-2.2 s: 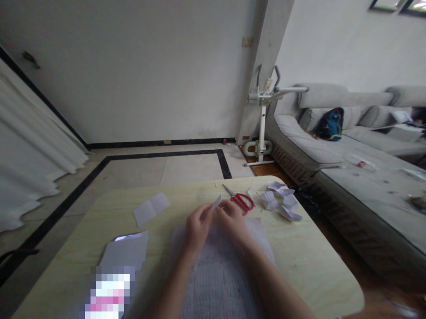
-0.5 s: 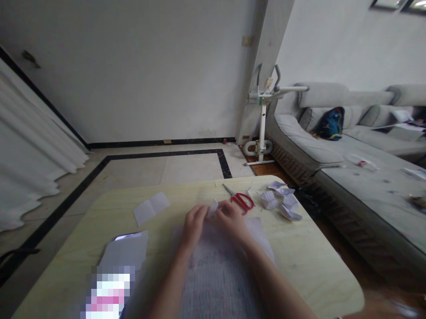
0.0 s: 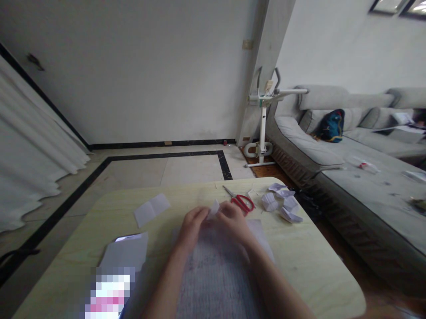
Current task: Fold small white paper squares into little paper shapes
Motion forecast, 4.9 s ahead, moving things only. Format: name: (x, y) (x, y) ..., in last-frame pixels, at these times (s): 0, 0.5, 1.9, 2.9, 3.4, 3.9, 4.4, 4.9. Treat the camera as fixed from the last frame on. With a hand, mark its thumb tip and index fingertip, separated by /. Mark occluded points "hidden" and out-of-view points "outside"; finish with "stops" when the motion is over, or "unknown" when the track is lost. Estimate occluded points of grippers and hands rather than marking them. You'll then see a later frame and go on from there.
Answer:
small folded white paper shape: (214, 209) (214, 212) (212, 218) (213, 216) (205, 208) (206, 213) (220, 214) (227, 222)
small folded white paper shape: (291, 213) (291, 213) (291, 213) (291, 213) (291, 213) (289, 211) (253, 229) (236, 226)
left hand: (209, 210)/(212, 212) (211, 211)/(216, 213) (215, 216)/(221, 216) (215, 217)/(217, 215) (206, 212)/(205, 207) (205, 213)/(207, 212) (219, 217)/(221, 218) (227, 224)/(233, 221)
right hand: (218, 214)/(217, 213) (216, 215)/(215, 213) (215, 220)/(212, 215) (215, 217)/(211, 210) (296, 222)/(304, 220) (287, 218)/(290, 218) (258, 234)/(257, 231) (238, 230)/(238, 228)

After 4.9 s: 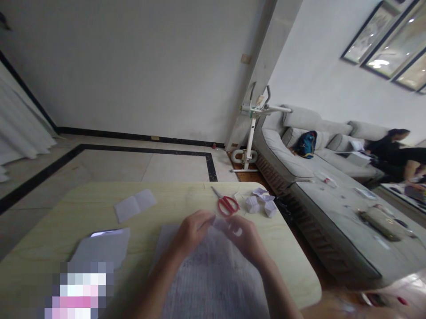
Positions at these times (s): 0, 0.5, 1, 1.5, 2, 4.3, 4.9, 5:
small folded white paper shape: (214, 220) (215, 220) (215, 221) (217, 225) (271, 220) (269, 211) stops
small folded white paper shape: (222, 224) (220, 222) (219, 222) (220, 227) (272, 223) (269, 216) stops
small white paper sheet: hidden hidden hidden hidden hidden (154, 175) (194, 194) (193, 197)
left hand: (215, 222)/(220, 220) (214, 222)/(219, 219) (216, 223)/(219, 218) (221, 226)/(220, 222) (208, 215)/(209, 213) unknown
right hand: (224, 228)/(224, 226) (221, 225)/(221, 221) (218, 222)/(218, 218) (219, 237)/(217, 221) (266, 224)/(267, 217) (151, 185)/(155, 181) (206, 203)/(209, 187) (208, 199)/(207, 195)

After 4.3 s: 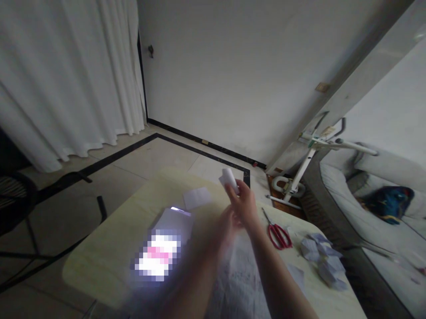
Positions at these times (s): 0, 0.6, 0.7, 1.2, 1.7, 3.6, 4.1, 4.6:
small white paper sheet: (229, 180) (254, 210) (253, 213) (257, 223) hidden (257, 225) (250, 219) (253, 213)
right hand: (227, 188)/(226, 184) (265, 225)/(269, 210) (270, 222)/(266, 217) unknown

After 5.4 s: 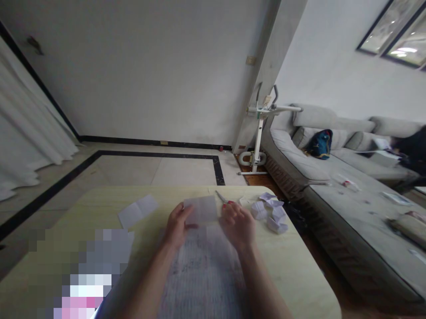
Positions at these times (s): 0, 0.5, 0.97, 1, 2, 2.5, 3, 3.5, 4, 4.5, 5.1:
small white paper sheet: (200, 210) (204, 216) (207, 223) (207, 223) (206, 224) (206, 225) (205, 226) (206, 225) (210, 215) (208, 221) (204, 223)
left hand: (194, 208)/(193, 204) (201, 211)/(200, 212) (204, 214)/(204, 219) (205, 215)/(204, 219) (206, 214)/(204, 220) (205, 214)/(205, 219) (204, 213)/(205, 219) (205, 215)/(201, 224) (194, 208)/(196, 210) (205, 214)/(203, 222) (203, 214)/(203, 219)
right hand: (237, 206)/(238, 214) (218, 210)/(215, 206) (212, 212)/(212, 218) (213, 212)/(213, 218) (210, 212)/(212, 222) (210, 214)/(210, 222) (209, 214)/(211, 224) (214, 212)/(214, 222) (218, 208)/(219, 218) (214, 211)/(217, 221) (210, 216)/(214, 227)

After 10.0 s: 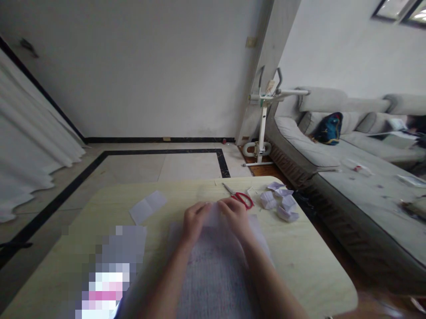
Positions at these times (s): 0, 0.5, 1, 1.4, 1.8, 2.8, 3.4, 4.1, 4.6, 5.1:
small white paper sheet: (213, 214) (213, 216) (213, 214) (211, 211) (210, 211) (209, 209) (218, 205) (212, 214) (212, 218) (214, 209)
right hand: (220, 202)/(218, 206) (220, 205)/(221, 210) (219, 205)/(223, 214) (216, 208)/(221, 218) (214, 209)/(219, 219) (217, 213)/(220, 221) (223, 204)/(226, 213) (219, 207)/(223, 215) (218, 209)/(224, 218) (223, 205)/(225, 215)

